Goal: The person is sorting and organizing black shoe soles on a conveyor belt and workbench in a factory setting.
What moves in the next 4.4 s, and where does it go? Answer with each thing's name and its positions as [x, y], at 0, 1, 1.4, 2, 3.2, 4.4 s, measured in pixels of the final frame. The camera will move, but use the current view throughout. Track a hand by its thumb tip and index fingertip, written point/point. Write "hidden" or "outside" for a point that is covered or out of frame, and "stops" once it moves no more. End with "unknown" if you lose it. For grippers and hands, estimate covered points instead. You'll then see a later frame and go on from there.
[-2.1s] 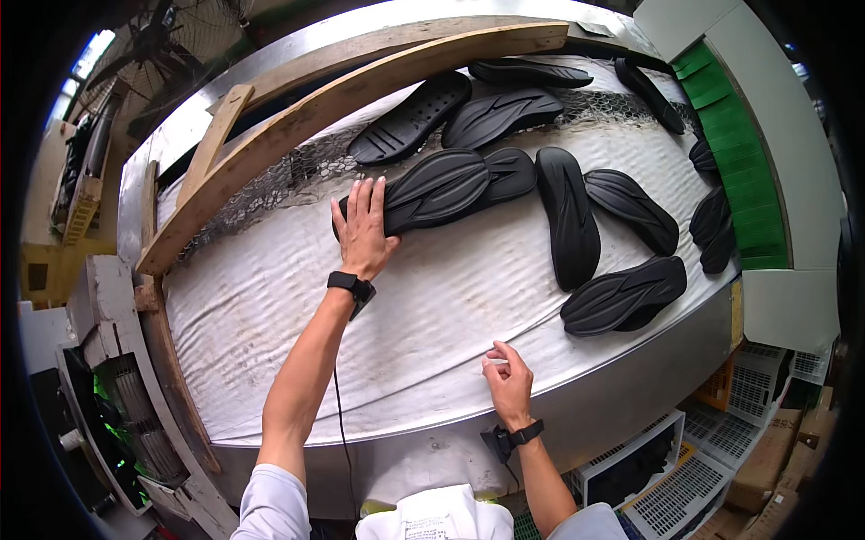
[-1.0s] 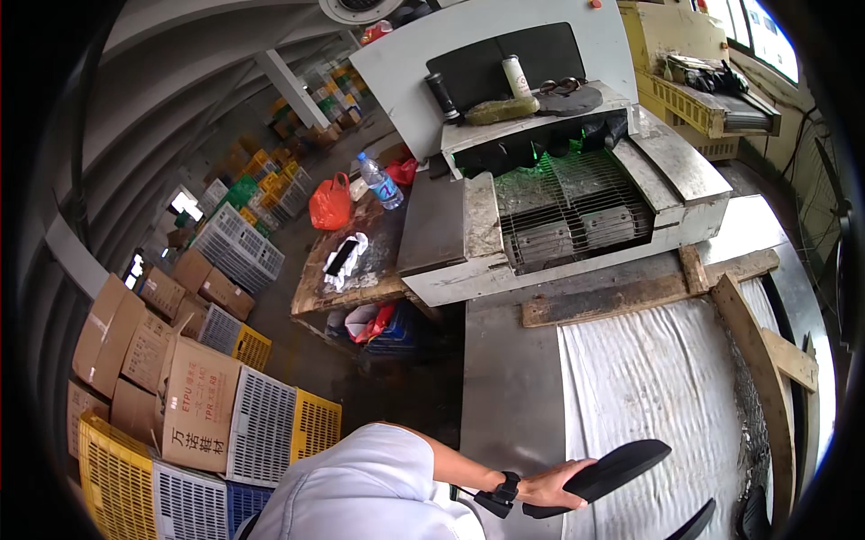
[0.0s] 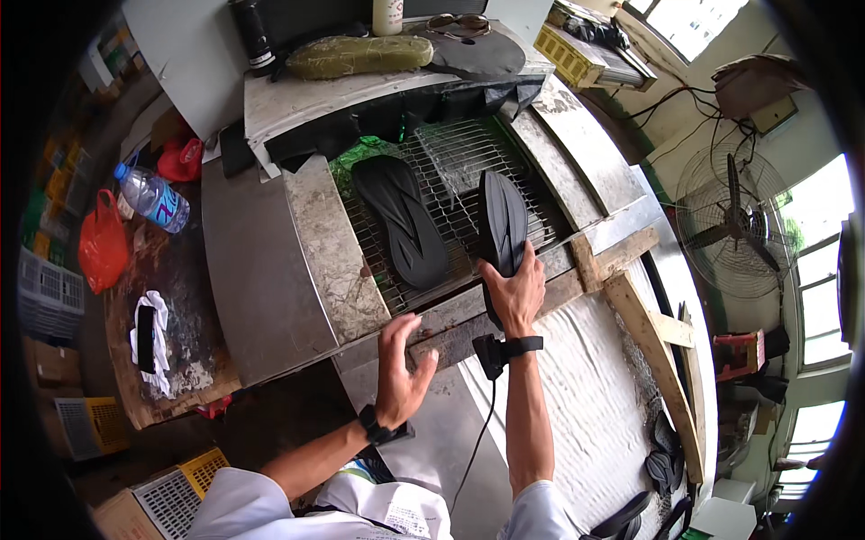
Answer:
black shoe sole: outside outside outside [565, 517] [407, 219] hidden
black shoe sole: [619, 517] [619, 517] [619, 517] [614, 497] [499, 509] hidden
left hand: [432, 353]/[417, 320] [492, 482]/[502, 474] outside [551, 523]/[551, 507] [472, 504]/[501, 468] outside
right hand: [483, 266]/[531, 244] [560, 533]/[577, 539] outside [600, 503]/[612, 511] [510, 524]/[526, 506] outside

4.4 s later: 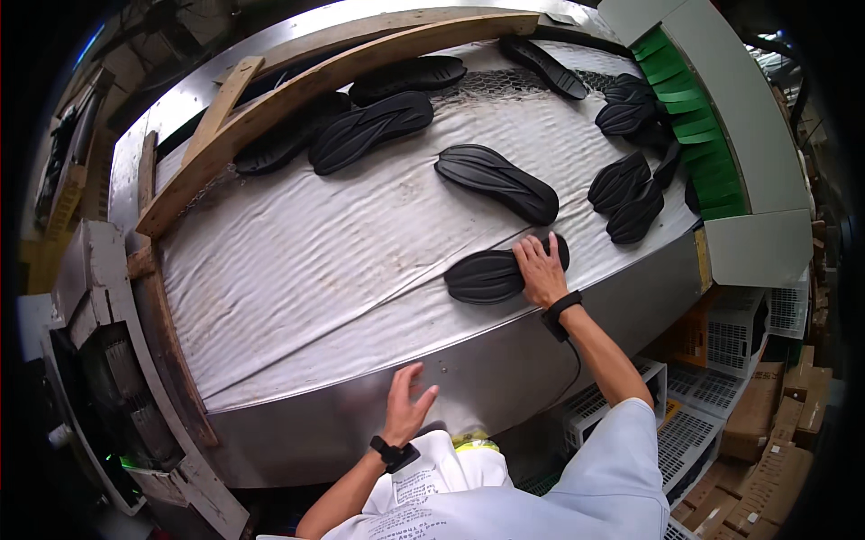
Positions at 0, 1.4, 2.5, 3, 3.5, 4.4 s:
black shoe sole: [503, 271] [134, 463] hidden hidden hidden hidden
black shoe sole: [497, 182] [220, 415] hidden hidden hidden hidden
black shoe sole: [370, 131] [370, 131] [348, 154] [274, 319] [245, 364] [117, 449]
black shoe sole: [288, 135] [288, 135] [288, 135] [288, 135] [262, 170] [220, 382]
left hand: [427, 387]/[416, 369] [194, 441]/[177, 431] [340, 390]/[335, 378] [294, 336]/[289, 323] [263, 375]/[260, 366] [213, 448]/[206, 417]
right hand: [517, 284]/[512, 248] [266, 448]/[254, 395] [369, 149]/[344, 121] [294, 277]/[272, 218] [290, 160]/[283, 154] [254, 409]/[254, 408]

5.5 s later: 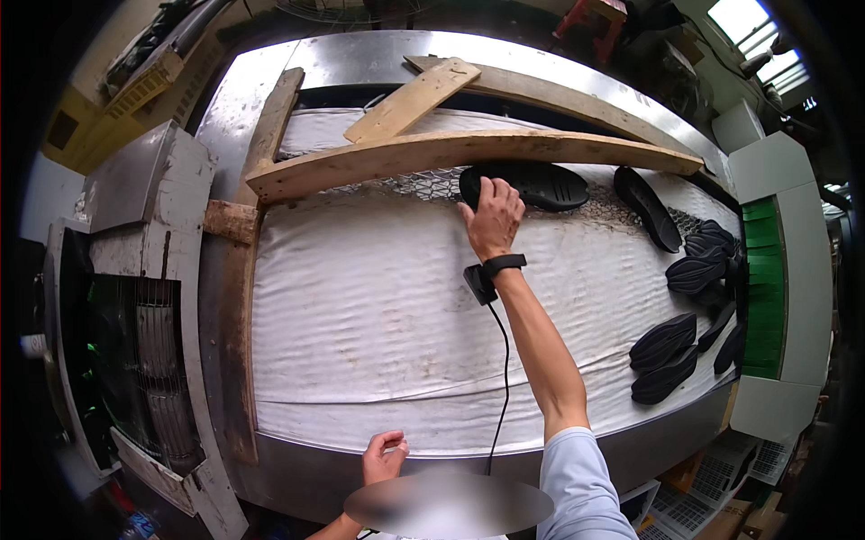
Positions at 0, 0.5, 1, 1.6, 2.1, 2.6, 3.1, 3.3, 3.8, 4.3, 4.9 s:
black shoe sole: [524, 186] [464, 372] [134, 416] [131, 459] hidden hidden hidden hidden hidden hidden hidden
black shoe sole: [665, 375] [665, 375] [665, 375] [665, 375] [644, 374] [591, 429] [612, 461] [593, 471] [364, 529] [142, 449] [125, 450]
black shoe sole: [662, 343] [662, 343] [662, 343] [662, 343] [662, 343] [662, 343] [646, 341] [624, 335] [566, 457] outside [181, 474]
left hand: [403, 445]/[398, 434] [403, 424]/[439, 408] [150, 407]/[153, 401] [397, 500]/[399, 491] [545, 483]/[544, 473] [589, 428]/[592, 427] [614, 475]/[594, 455] [604, 475]/[582, 456] [385, 521]/[343, 493] [176, 435]/[152, 443] [210, 446]/[196, 418]
right hand: [466, 205]/[485, 184] [474, 430]/[490, 399] [385, 510]/[387, 492] [552, 467]/[565, 452] [674, 353]/[678, 355] [621, 417]/[618, 414] [672, 341]/[671, 310] [648, 337]/[654, 308] [571, 465]/[587, 433] [436, 529]/[449, 486] [435, 518]/[443, 488]

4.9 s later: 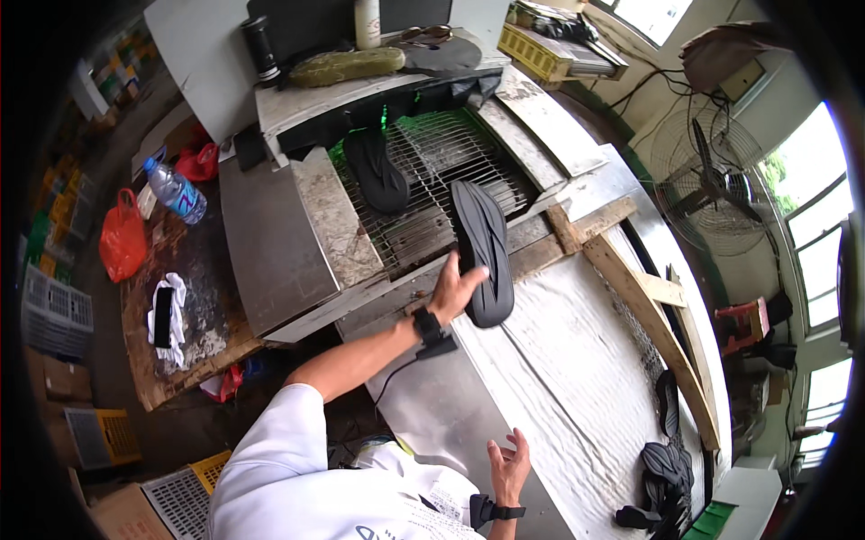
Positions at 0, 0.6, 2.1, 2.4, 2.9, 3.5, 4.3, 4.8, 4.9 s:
black shoe sole: [668, 402] [668, 402] [660, 392] [655, 388] [651, 507] outside [515, 504] [506, 487] [531, 465]
black shoe sole: [482, 252] [451, 194] hidden hidden hidden hidden hidden hidden hidden
black shoe sole: [662, 468] [662, 468] [552, 462] [552, 466] [536, 467] [499, 458] [412, 228] hidden hidden
left hand: [486, 267]/[478, 247] [490, 396]/[497, 387] [556, 470]/[556, 458] [555, 473]/[554, 466] [559, 483]/[555, 470] [516, 511]/[517, 499] [408, 209]/[384, 216] unknown
right hand: [490, 444]/[518, 428] [531, 476]/[546, 473] [658, 419]/[669, 424] [660, 410]/[658, 414] [676, 500]/[671, 496] [558, 520]/[553, 514] [522, 494]/[523, 488] [510, 476]/[511, 469] [519, 480]/[519, 473]

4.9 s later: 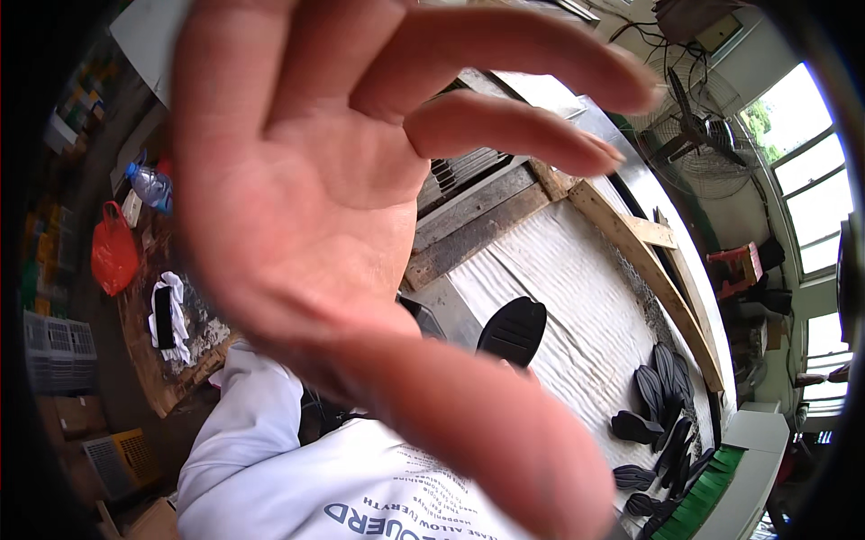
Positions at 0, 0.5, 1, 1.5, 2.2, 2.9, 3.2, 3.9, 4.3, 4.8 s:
black shoe sole: [510, 340] [510, 399] [516, 410] [519, 413] [564, 412] [343, 140] [411, 156] hidden hidden hidden
black shoe sole: [637, 428] [637, 428] [637, 428] [637, 428] [637, 428] [637, 428] [637, 428] [622, 434] [597, 432] [441, 232]
black shoe sole: [649, 391] [649, 391] [649, 391] [649, 391] [649, 391] [649, 391] [649, 391] [649, 391] [641, 384] [608, 407]
right hand: [504, 362]/[505, 359] [511, 388]/[511, 382] [511, 401]/[512, 396] [515, 400]/[515, 395] [573, 381]/[550, 377] [487, 396]/[486, 393] [581, 444]/[585, 441] [631, 439]/[625, 437] [644, 413]/[661, 392] [598, 430]/[617, 418]

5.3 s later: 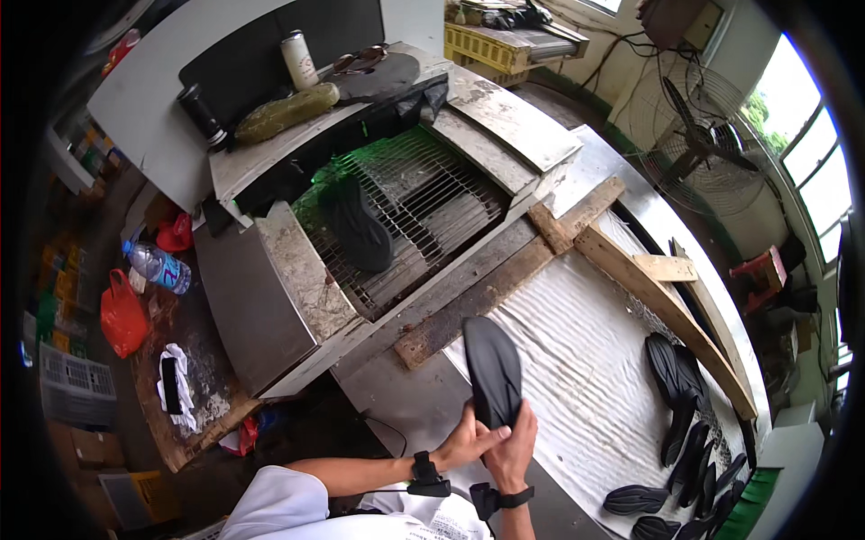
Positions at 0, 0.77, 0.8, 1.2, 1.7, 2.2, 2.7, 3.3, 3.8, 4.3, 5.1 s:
black shoe sole: [492, 374] [452, 226] [452, 226] hidden hidden hidden hidden hidden hidden hidden hidden
black shoe sole: [677, 431] [677, 431] [677, 431] [678, 421] [609, 449] [564, 423] [366, 259] hidden hidden hidden hidden
black shoe sole: [665, 370] [665, 370] [665, 370] [665, 370] [665, 370] [631, 384] [574, 451] [439, 230] hidden hidden hidden
black shoe sole: [635, 499] [635, 499] [635, 499] [635, 499] [635, 499] [635, 499] [635, 499] [635, 499] [620, 495] [604, 508] [585, 494]
black shoe sole: [692, 375] [692, 375] [692, 375] [692, 375] [692, 375] [692, 375] [692, 375] [692, 375] [692, 375] [692, 375] [670, 365]
left hand: [495, 416]/[484, 387] [492, 361]/[495, 340] [501, 396]/[507, 377] [563, 489]/[567, 475] [579, 473]/[582, 449] [542, 452]/[531, 430] [391, 286]/[362, 268] [421, 250]/[413, 240] [526, 461]/[536, 447] [577, 513]/[602, 486] [561, 517]/[552, 500]
right hand: [487, 427]/[529, 401] [606, 470]/[620, 466] [620, 464]/[634, 460] [661, 431]/[678, 422] [644, 436]/[667, 414] [624, 424]/[648, 405] [558, 492]/[583, 474] [494, 484]/[530, 460] [608, 491]/[612, 507] [603, 522]/[615, 507] [680, 389]/[700, 366]

